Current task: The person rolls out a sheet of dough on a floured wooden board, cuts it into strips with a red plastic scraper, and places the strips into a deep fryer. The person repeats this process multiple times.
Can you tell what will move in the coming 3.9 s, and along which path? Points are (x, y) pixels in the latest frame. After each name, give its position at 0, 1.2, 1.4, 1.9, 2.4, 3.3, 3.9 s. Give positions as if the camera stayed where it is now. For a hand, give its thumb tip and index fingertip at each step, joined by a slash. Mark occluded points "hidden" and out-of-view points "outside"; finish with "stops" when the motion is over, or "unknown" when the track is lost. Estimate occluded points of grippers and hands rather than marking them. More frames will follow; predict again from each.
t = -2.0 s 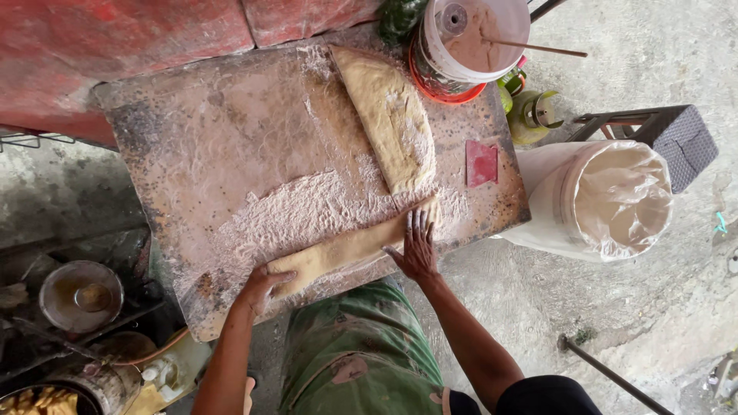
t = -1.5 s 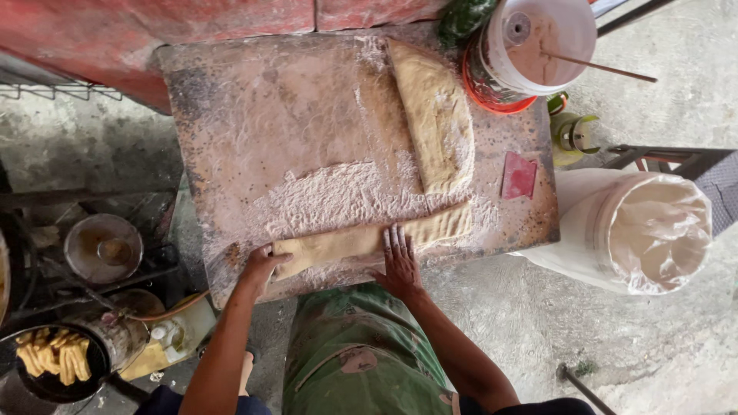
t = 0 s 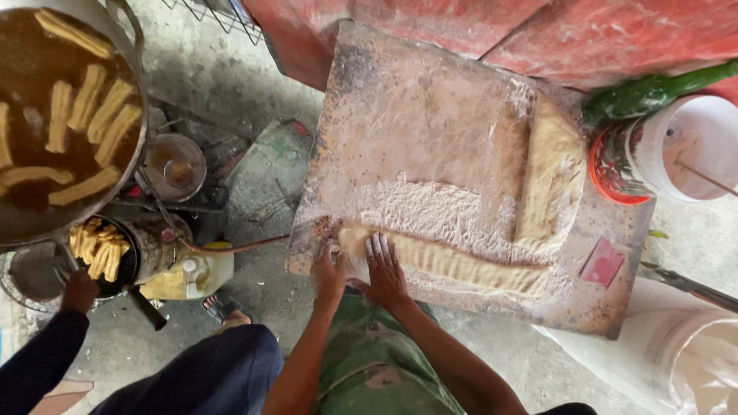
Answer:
long dough strip: (444, 262) (425, 262) (434, 259) (450, 253) (451, 247) (459, 254) (471, 253)
left hand: (344, 252)/(325, 239) (316, 241)/(306, 233) (307, 243)/(303, 234) (327, 273)/(324, 266) (358, 269)/(354, 260) (489, 268)/(491, 256) (489, 253)/(485, 241)
right hand: (348, 280)/(368, 238) (321, 241)/(326, 215) (314, 272)/(329, 232) (370, 270)/(401, 233) (442, 267)/(480, 242) (549, 274)/(554, 277) (565, 275)/(565, 276)

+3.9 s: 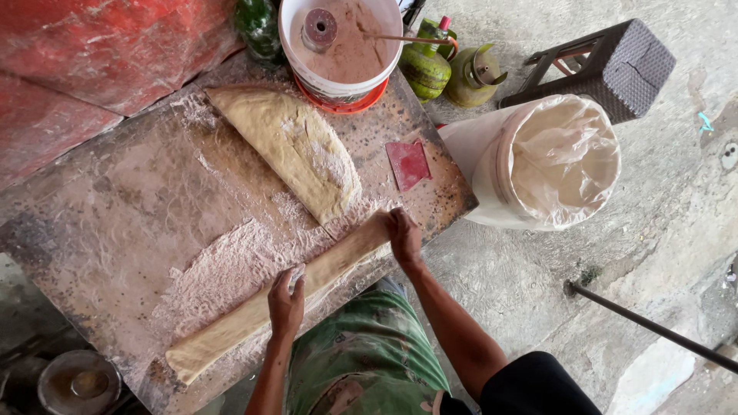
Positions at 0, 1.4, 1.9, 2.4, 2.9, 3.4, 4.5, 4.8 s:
long dough strip: (288, 293) (303, 288) (306, 288) (303, 288) (303, 291) (293, 297) (320, 294) (305, 284)
left hand: (301, 278)/(294, 268) (272, 335)/(264, 322) (263, 356)/(255, 345) (241, 378)/(236, 364) (221, 404)/(216, 390) outside outside outside
right hand: (385, 217)/(388, 216) (338, 295)/(353, 246) (323, 311)/(328, 261) (292, 335)/(294, 285) (259, 362)/(253, 314) (228, 394)/(215, 342) outside/(184, 369) (233, 381)/(225, 335)

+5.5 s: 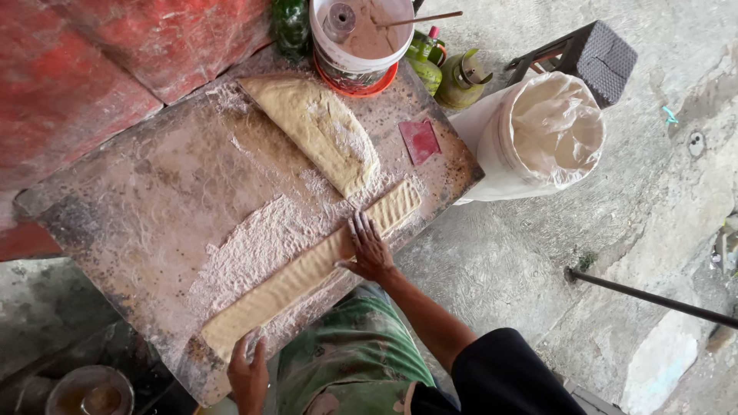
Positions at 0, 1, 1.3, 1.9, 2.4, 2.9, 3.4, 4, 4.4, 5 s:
red plastic scraper: (420, 141) (423, 134) (370, 159) (204, 368) (192, 376) (212, 338) (203, 335) (237, 336) (231, 333) (222, 326)
small dough scrap: hidden hidden hidden hidden hidden hidden hidden (124, 383) (57, 357) (57, 357)
left hand: (261, 342)/(255, 335) (277, 343)/(271, 337) (226, 384)/(217, 382) (213, 380)/(203, 376) (190, 393)/(191, 393) (182, 367)/(189, 361) (187, 366)/(191, 363) (192, 360)/(194, 355) (148, 335)/(138, 320) (149, 382)/(151, 369)
right hand: (333, 271)/(347, 223) (402, 140)/(424, 126) (363, 164)/(368, 156) (202, 370)/(203, 373) (184, 375)/(184, 380) (206, 346)/(217, 337) (200, 339)/(191, 325) (227, 343)/(239, 331) (222, 341)/(233, 327) (216, 329)/(221, 321)

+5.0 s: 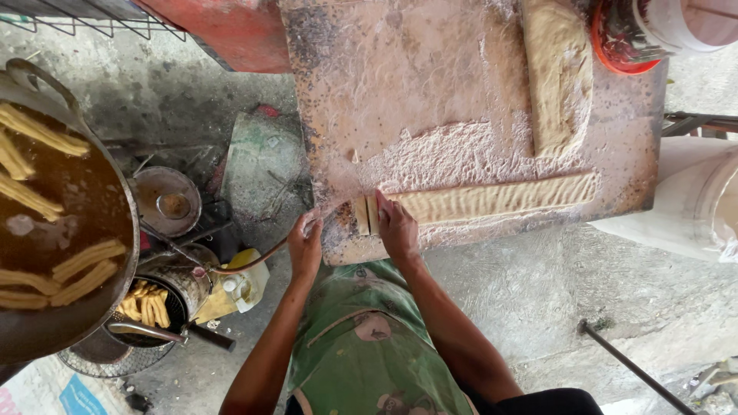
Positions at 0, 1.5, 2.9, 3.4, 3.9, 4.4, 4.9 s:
red plastic scraper: (382, 207) (399, 202) (412, 184) (427, 206) (437, 202) (444, 195) (434, 185)
left hand: (320, 219)/(317, 209) (316, 225)/(315, 217) (321, 225)/(319, 215) (328, 223)/(325, 215) (329, 224)/(326, 216) stops
right hand: (382, 208)/(388, 203) (400, 201)/(401, 199) (414, 188)/(419, 184) (426, 205)/(437, 193) (440, 202)/(445, 197) (442, 193)/(450, 187) (438, 188)/(440, 183)

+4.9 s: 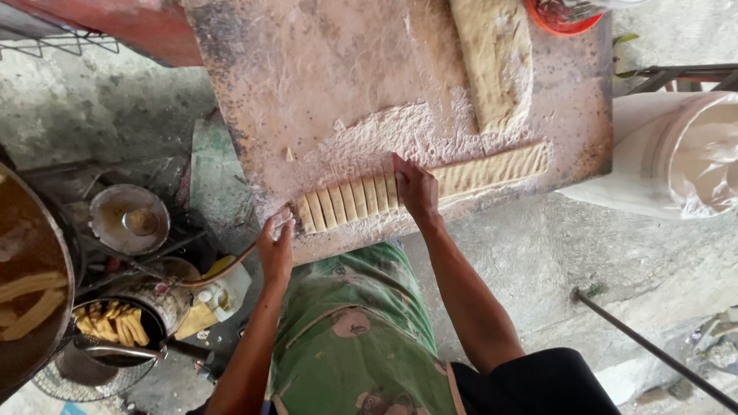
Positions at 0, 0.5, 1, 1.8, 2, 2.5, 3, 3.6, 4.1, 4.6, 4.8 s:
red plastic scraper: (399, 171) (413, 186) (429, 188) (438, 110) (426, 119) stops
cut dough piece: hidden hidden (416, 194) (416, 194) (416, 194) (411, 223) (294, 239) stops
cut dough piece: hidden (400, 195) (400, 195) (400, 195) (400, 195) (400, 195) hidden hidden (395, 223) (397, 199) (396, 207)
left hand: (292, 223)/(290, 214) (295, 222)/(293, 214) (299, 221)/(296, 213) (322, 235)/(319, 230) (377, 235)/(374, 231) (412, 226)/(413, 221) (302, 241)/(294, 240) (296, 259)/(289, 261) (388, 234)/(388, 227) (395, 212)/(388, 211) (395, 226)/(389, 224)
right hand: (401, 173)/(402, 168) (413, 183)/(417, 180) (426, 185)/(436, 185) (449, 118)/(471, 102) (419, 171)/(419, 161) (413, 211)/(405, 208) (298, 220)/(293, 214) (302, 224)/(298, 217) (390, 221)/(382, 216) (393, 190)/(393, 184) (396, 192)/(393, 185)

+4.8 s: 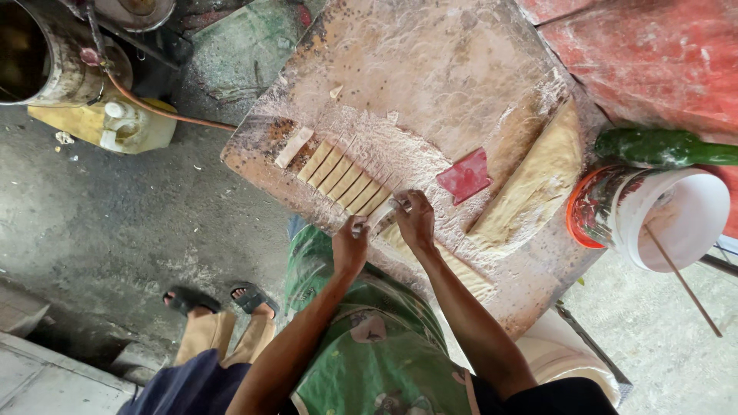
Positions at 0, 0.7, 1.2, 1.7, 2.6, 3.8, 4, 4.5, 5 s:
red plastic scraper: (464, 175) (464, 175) (464, 175) (464, 175) (464, 175) (464, 175) (464, 175) (460, 179) (484, 189)
cut dough piece: (372, 203) (357, 220) (327, 173) stops
left hand: (368, 224)/(365, 218) (350, 223)/(356, 218) (323, 181)/(319, 175) (309, 195)/(306, 192) (370, 204)/(366, 199) (348, 186)/(350, 181) (344, 188)/(341, 184) (322, 200)/(317, 195) (387, 236)/(386, 228)
right hand: (396, 203)/(399, 197) (368, 212)/(367, 200) (337, 163)/(338, 155) (344, 181)/(351, 173) (384, 191)/(390, 182) (361, 177)/(361, 172) (361, 174)/(362, 168) (452, 186)/(478, 166) (482, 199)/(509, 187)

